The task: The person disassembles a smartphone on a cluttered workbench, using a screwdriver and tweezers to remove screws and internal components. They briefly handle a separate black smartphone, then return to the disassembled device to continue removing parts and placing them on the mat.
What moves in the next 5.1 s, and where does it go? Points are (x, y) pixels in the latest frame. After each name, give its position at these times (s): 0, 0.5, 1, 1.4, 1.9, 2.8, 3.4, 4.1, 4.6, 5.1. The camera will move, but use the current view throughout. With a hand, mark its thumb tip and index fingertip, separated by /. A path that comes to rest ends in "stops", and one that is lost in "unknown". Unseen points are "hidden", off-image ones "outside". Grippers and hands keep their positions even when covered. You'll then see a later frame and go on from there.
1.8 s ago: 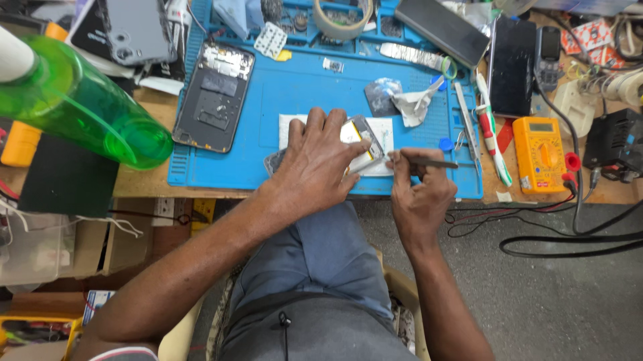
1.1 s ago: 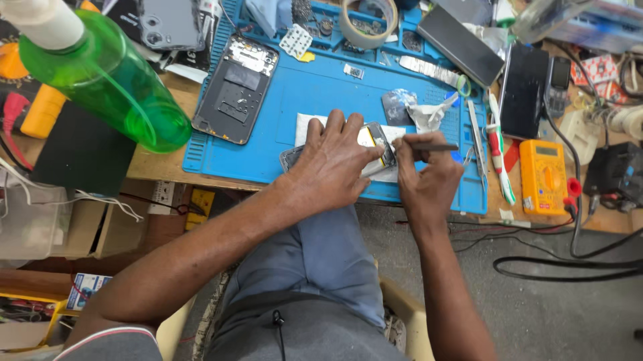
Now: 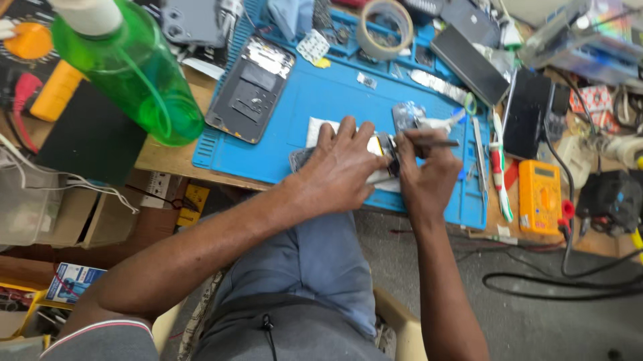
metal tweezers: (428, 143) (429, 144) (431, 152) (433, 153) (432, 153) (444, 184) (442, 191) (482, 191) (488, 202) (472, 232)
left hand: (368, 191)/(385, 168) (368, 191)/(383, 169) (367, 192)/(384, 166) (369, 192)/(384, 165) (369, 193)/(384, 165) (368, 193)/(386, 166) (368, 194)/(387, 167) (393, 179)/(408, 173) (409, 163)/(407, 160) (420, 234)/(426, 225)
right hand: (401, 143)/(408, 142) (401, 143)/(409, 143) (404, 145)/(411, 145) (404, 144)/(411, 146) (404, 144)/(411, 146) (415, 169)/(420, 171) (415, 177)/(422, 179) (467, 176)/(472, 177) (471, 188)/(478, 186) (448, 232)/(454, 222)

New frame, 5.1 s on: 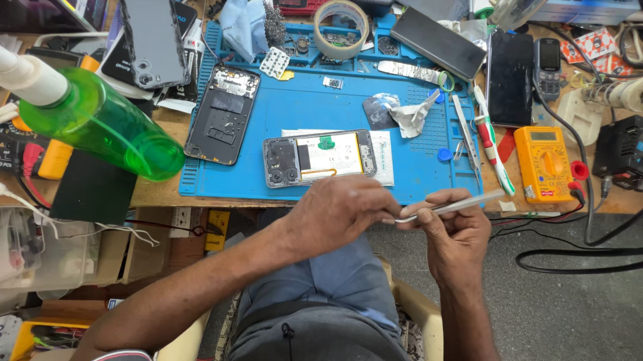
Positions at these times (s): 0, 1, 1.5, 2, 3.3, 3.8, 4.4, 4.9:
opened smartphone with exposed battery: (320, 157) (328, 157) (328, 151) (329, 147) (332, 125) (294, 143) (291, 144) (306, 139)
metal tweezers: (450, 208) (430, 147) (426, 158) stops
blue plastic pry pick: (437, 96) (437, 96) (437, 96) (440, 91) (394, 126) (410, 141) stops
left hand: (385, 216)/(390, 207) (301, 177)/(300, 127) (293, 184)/(306, 115) (283, 137)/(278, 84) (319, 115)/(319, 96) (188, 90)/(261, 89) (216, 93)/(267, 90) (269, 133)/(268, 96)
right hand: (426, 212)/(431, 200) (427, 162)/(440, 136) (443, 96)/(446, 82) (435, 111)/(449, 91) (380, 145)/(388, 126) (420, 161)/(431, 145) (427, 162)/(441, 145) (481, 141)/(483, 131)

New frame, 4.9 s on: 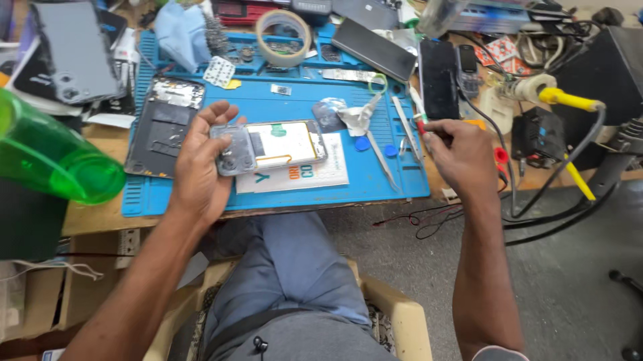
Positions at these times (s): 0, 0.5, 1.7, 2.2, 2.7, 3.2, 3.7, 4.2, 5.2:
opened smartphone with exposed battery: (269, 145) (290, 139) (306, 155) (301, 153) (299, 151) (301, 152) (295, 152) stops
red-handled screwdriver: (421, 128) hidden hidden (302, 120) (291, 136) (265, 140) (260, 130) (257, 135) (265, 134)
left hand: (232, 142)/(227, 106) (267, 174)/(259, 118) (276, 191)/(252, 124) (278, 191)/(253, 126) (276, 188)/(252, 126) (277, 188)/(254, 126) (285, 152)/(273, 110) (281, 154)/(271, 100) (252, 147)/(249, 117)
right hand: (427, 136)/(428, 127) (405, 132)/(408, 123) unknown

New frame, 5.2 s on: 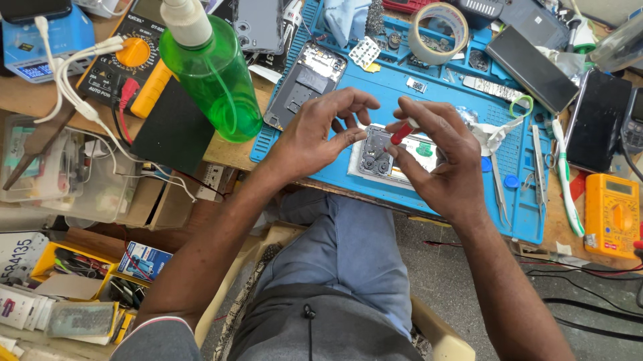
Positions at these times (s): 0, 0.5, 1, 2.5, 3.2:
red-handled screwdriver: (402, 132) (402, 131) (420, 123) (390, 112) (395, 110)
left hand: (366, 136)/(377, 106) (357, 133)/(358, 121) (369, 146)/(372, 137) (378, 145)/(387, 86) (392, 140)/(398, 83)
right hand: (393, 151)/(403, 99) (393, 151)/(399, 97) (404, 138)/(439, 84) (388, 134)/(388, 81) (388, 127)/(390, 78)

